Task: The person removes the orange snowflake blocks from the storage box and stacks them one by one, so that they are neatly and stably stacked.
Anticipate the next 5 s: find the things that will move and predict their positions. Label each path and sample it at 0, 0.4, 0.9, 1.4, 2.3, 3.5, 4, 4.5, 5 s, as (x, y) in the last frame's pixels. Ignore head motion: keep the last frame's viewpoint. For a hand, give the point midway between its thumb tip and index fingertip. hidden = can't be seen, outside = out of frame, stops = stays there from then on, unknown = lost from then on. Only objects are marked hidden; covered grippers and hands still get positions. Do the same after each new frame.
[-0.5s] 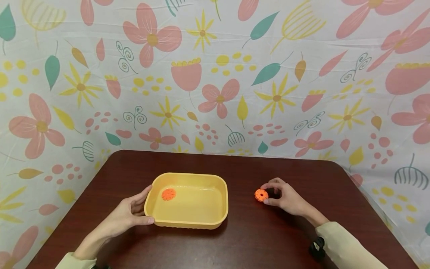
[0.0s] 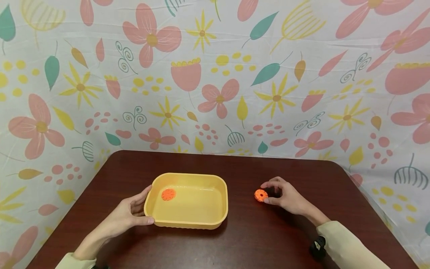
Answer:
right hand: (270, 194) (264, 188) (234, 186) (202, 193) (178, 194) (177, 197) (176, 201) stops

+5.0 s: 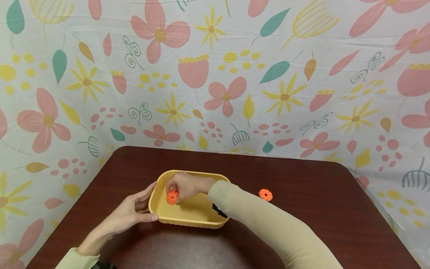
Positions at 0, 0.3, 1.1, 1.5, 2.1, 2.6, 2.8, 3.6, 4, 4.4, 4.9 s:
orange snowflake block: (173, 197) (174, 199) (176, 192) (197, 179) (242, 177) (261, 184) (266, 186) (267, 194) stops
right hand: (179, 200) (181, 201) (183, 193) (204, 182) (248, 179) (268, 186) (273, 188) (276, 195) (275, 195) (275, 196) (269, 188)

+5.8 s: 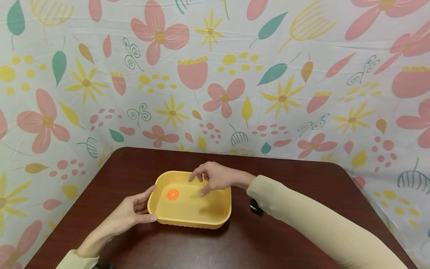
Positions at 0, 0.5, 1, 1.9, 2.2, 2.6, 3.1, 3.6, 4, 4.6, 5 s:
orange snowflake block: (173, 194) (173, 194) (173, 194) (174, 198) (174, 199) (172, 201) (173, 202) (174, 201) (174, 206) (174, 205) (175, 202)
right hand: (202, 189) (185, 193) (184, 196) (183, 200) (182, 199) (179, 203) (181, 204) stops

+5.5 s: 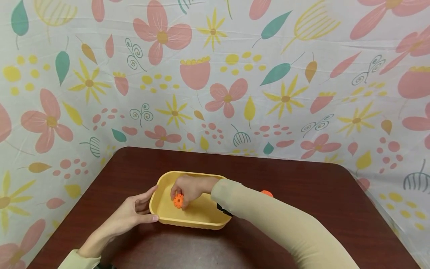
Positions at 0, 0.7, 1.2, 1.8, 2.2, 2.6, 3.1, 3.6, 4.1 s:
orange snowflake block: (179, 200) (187, 193) (208, 187) (233, 194) (234, 196) (239, 192) (268, 191) (270, 193) (267, 195)
right hand: (185, 205) (192, 197) (212, 189) (237, 195) (239, 198) (244, 194) (272, 192) (274, 194) (273, 196)

